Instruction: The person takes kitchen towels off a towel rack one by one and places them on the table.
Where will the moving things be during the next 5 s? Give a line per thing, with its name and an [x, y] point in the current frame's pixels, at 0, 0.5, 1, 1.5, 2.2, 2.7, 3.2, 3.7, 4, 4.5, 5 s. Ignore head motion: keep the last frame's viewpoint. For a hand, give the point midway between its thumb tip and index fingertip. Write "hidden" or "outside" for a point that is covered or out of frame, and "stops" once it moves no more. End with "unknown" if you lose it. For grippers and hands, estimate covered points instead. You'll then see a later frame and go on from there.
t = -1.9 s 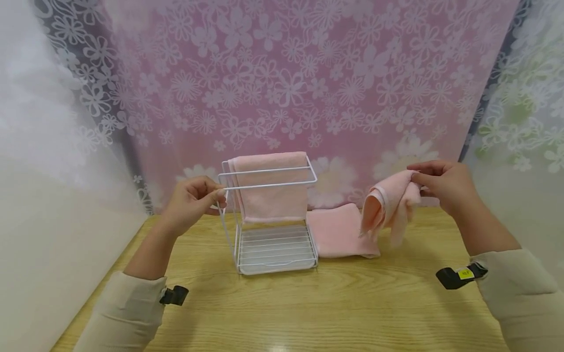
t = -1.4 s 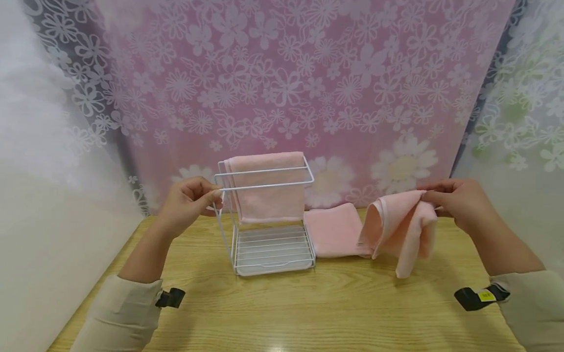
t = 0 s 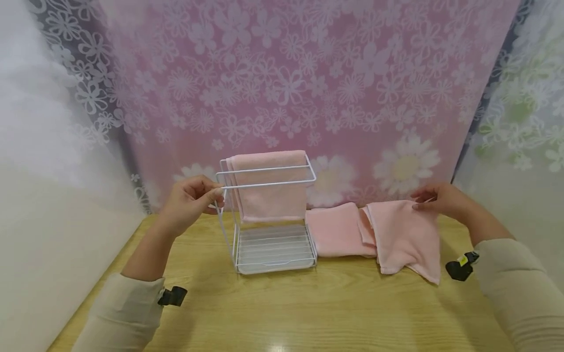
pink kitchen towel: [403, 236] [397, 239] [399, 233] [401, 225] [401, 223] [396, 230] stops
right hand: [415, 203] [413, 223] [417, 210] [419, 201] [420, 196] [414, 201] [408, 200] [385, 192] [371, 190] [352, 183] [337, 169]

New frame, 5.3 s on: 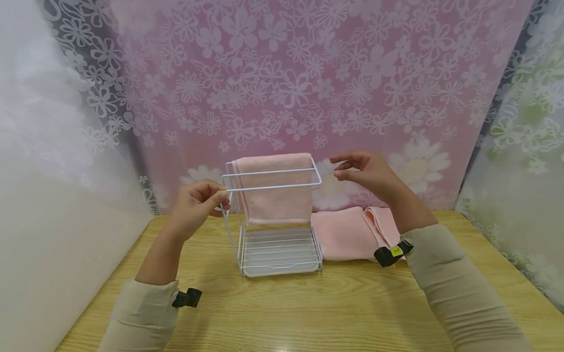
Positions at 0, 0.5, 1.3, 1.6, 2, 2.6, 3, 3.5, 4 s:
right hand: [338, 168] [335, 166] [326, 157] [321, 154] [312, 152] [303, 155] [294, 157] stops

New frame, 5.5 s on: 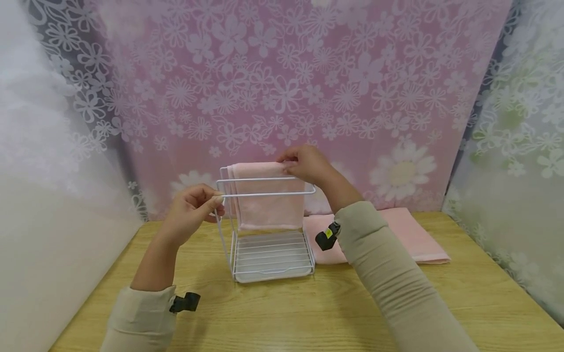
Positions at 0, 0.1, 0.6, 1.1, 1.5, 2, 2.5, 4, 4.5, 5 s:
pink kitchen towel: [269, 196] [269, 196] [270, 194] [271, 194] [271, 192] [273, 190] [276, 184] [286, 176] [290, 171] [297, 165]
right hand: [286, 166] [286, 166] [287, 164] [287, 164] [288, 163] [287, 158] [291, 152] [313, 146] [322, 144] [333, 141]

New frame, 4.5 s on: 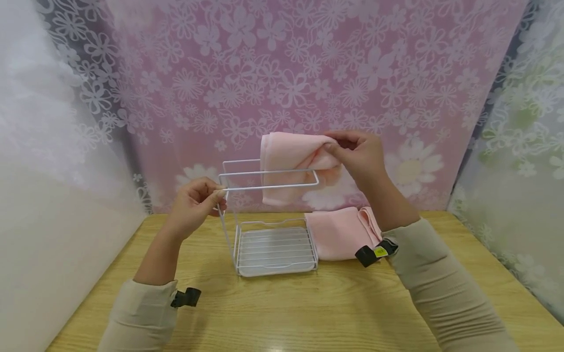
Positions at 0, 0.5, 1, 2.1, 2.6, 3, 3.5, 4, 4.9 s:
pink kitchen towel: [298, 167] [304, 161] [309, 162] [322, 160] [333, 160] [339, 160] [344, 158] [351, 158] [377, 163]
right hand: [330, 141] [342, 137] [346, 141] [361, 138] [372, 133] [377, 132] [387, 127] [396, 126] [417, 127]

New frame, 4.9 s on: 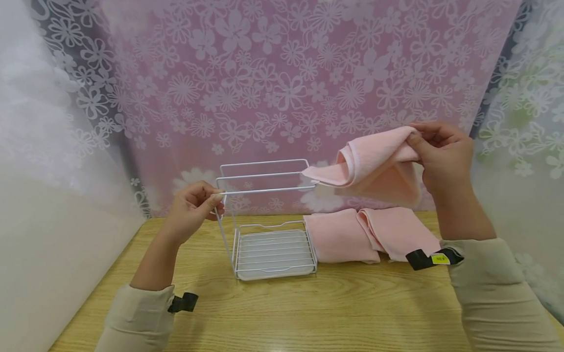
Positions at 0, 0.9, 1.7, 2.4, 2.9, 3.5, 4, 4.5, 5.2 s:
pink kitchen towel: [374, 165] [389, 201] [386, 223] [370, 236] [356, 248] [356, 269] [371, 271] [380, 281] [382, 297]
right hand: [413, 129] [415, 160] [403, 184] [389, 192] [375, 206] [376, 231] [403, 236] [419, 257] [431, 302]

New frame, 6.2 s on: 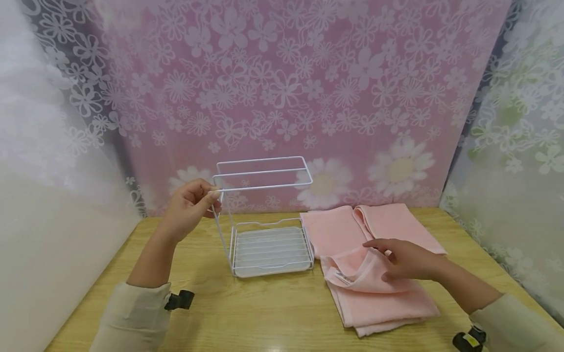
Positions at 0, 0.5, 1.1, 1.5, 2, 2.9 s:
pink kitchen towel: [376, 291] [377, 290] [377, 288] [377, 289] [383, 293] [392, 293]
left hand: [227, 196] [227, 196] [226, 197] [225, 198] [224, 198] [221, 208]
right hand: [377, 261] [387, 253] [393, 250] [400, 272] [411, 282] [425, 277]

